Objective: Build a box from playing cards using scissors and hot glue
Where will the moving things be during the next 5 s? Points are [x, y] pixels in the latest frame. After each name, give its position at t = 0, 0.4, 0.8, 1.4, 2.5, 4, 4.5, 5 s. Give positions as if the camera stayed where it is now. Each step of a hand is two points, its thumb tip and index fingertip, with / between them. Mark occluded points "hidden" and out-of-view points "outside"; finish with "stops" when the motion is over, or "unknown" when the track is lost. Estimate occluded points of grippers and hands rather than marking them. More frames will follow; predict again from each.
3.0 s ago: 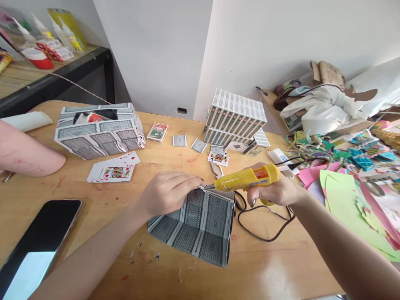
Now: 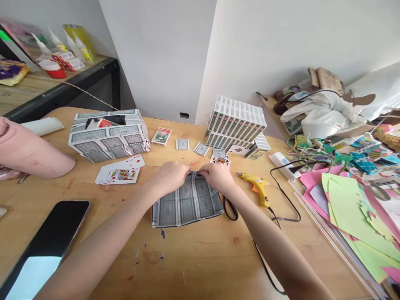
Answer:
open tray box made of playing cards: [188, 201] [191, 205] [190, 209] [196, 199] [186, 208] [191, 206] stops
right hand: [203, 171]/[200, 174] [204, 173]/[201, 176] [206, 175]/[202, 178] [225, 201]/[217, 201] [204, 175]/[200, 178] [202, 175]/[202, 179] [202, 175]/[203, 180] [199, 178]/[201, 181]

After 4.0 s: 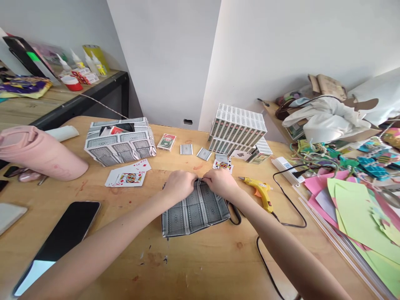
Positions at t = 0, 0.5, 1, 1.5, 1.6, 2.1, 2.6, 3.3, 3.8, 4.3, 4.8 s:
open tray box made of playing cards: [194, 209] [195, 209] [195, 210] [195, 210] [195, 210] [195, 210] [196, 209] [197, 210] [198, 208] [193, 202] [198, 202]
left hand: [192, 180]/[194, 184] [193, 178]/[195, 184] [194, 178]/[194, 185] [194, 178]/[195, 184] [194, 178]/[195, 184] [193, 179]/[195, 185] [194, 179]/[195, 184] [193, 180]/[195, 183] [200, 178]/[197, 181] [179, 181]/[174, 187] [179, 186]/[174, 197]
right hand: [205, 179]/[205, 183] [205, 179]/[206, 183] [202, 182]/[204, 184] [203, 179]/[204, 183] [203, 179]/[204, 183] [203, 180]/[204, 181] [206, 181]/[204, 182] [206, 180]/[202, 180] [231, 172]/[225, 172] unknown

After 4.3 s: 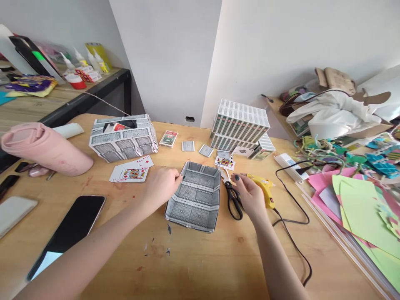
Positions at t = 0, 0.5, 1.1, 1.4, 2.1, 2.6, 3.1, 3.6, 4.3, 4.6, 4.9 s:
open tray box made of playing cards: [195, 197] [200, 197] [200, 199] [200, 199] [200, 201] [199, 214] [194, 215] [189, 201] [193, 200] [193, 202] [195, 204]
left hand: [180, 177]/[176, 183] [181, 181]/[176, 192] [190, 165]/[194, 166] [190, 164]/[195, 166] [189, 166]/[195, 167] [174, 172]/[179, 168] [187, 178]/[193, 180] [172, 175]/[176, 173] [180, 181]/[183, 173] [183, 179]/[183, 184] [183, 180]/[184, 183]

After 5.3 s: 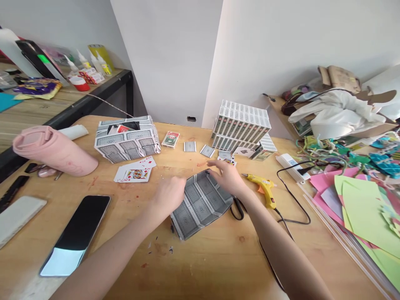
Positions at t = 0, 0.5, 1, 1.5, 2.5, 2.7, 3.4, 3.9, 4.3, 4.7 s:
open tray box made of playing cards: [200, 204] [195, 208] [196, 208] [197, 211] [201, 205] [201, 197] [202, 187] [206, 193] [197, 161] [198, 169]
left hand: [181, 187]/[182, 189] [193, 185]/[201, 163] [183, 186]/[189, 169] [186, 189]/[191, 174] [183, 189]/[196, 171] [185, 189]/[201, 164] [190, 178]/[201, 161] [185, 173]/[195, 156] [170, 153]/[175, 153] [164, 152]/[177, 146]
right hand: [211, 172]/[207, 167] [216, 185]/[211, 177] [225, 175]/[215, 169] [212, 191]/[207, 177] [222, 188]/[220, 177] [217, 192]/[213, 175] [214, 189]/[205, 163] [214, 177]/[211, 147] [232, 149]/[223, 142] [234, 147]/[223, 138]

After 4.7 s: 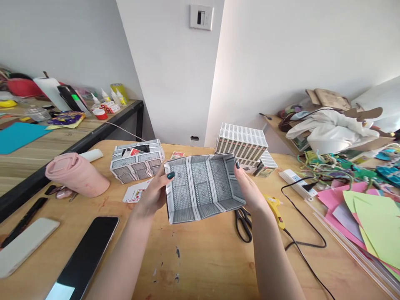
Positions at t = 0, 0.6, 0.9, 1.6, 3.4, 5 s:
open tray box made of playing cards: [203, 187] [212, 206] [206, 204] [200, 213] [204, 221] [199, 215]
left hand: [173, 173]/[183, 167] [189, 192]/[198, 182] [186, 186]/[183, 194] [185, 195]/[187, 194] [192, 200]/[194, 203] [172, 191]/[181, 182]
right hand: [234, 166]/[225, 157] [231, 168]/[222, 164] [223, 172]/[217, 170] [204, 188]/[200, 190] [203, 198]/[200, 200] [220, 195]/[218, 185]

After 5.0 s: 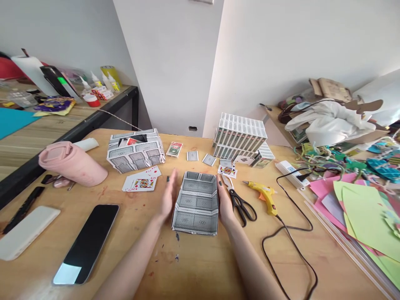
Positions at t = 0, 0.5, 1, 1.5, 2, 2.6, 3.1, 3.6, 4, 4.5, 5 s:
open tray box made of playing cards: [197, 203] [199, 202] [197, 203] [185, 186] [196, 194] [195, 195] [196, 192] [199, 191] [199, 191] [188, 193] [197, 186]
single playing card: hidden hidden hidden hidden hidden hidden [139, 180] [190, 209] [233, 180] [235, 181] [231, 171]
left hand: [170, 181]/[180, 172] [183, 180]/[186, 168] [172, 179]/[175, 166] [157, 183]/[150, 176] [161, 178]/[165, 167] [158, 179]/[157, 169] [145, 181]/[145, 180] [182, 199]/[185, 195] [168, 197]/[175, 191] [167, 192]/[165, 199] [169, 163]/[167, 185]
right hand: [218, 184]/[216, 175] [219, 184]/[215, 174] [221, 185]/[214, 175] [230, 187]/[225, 176] [228, 186]/[222, 177] [217, 197]/[217, 176] [219, 190]/[222, 175] [198, 214]/[195, 212] [236, 188]/[232, 188] [240, 187]/[245, 177] [231, 180]/[232, 176]

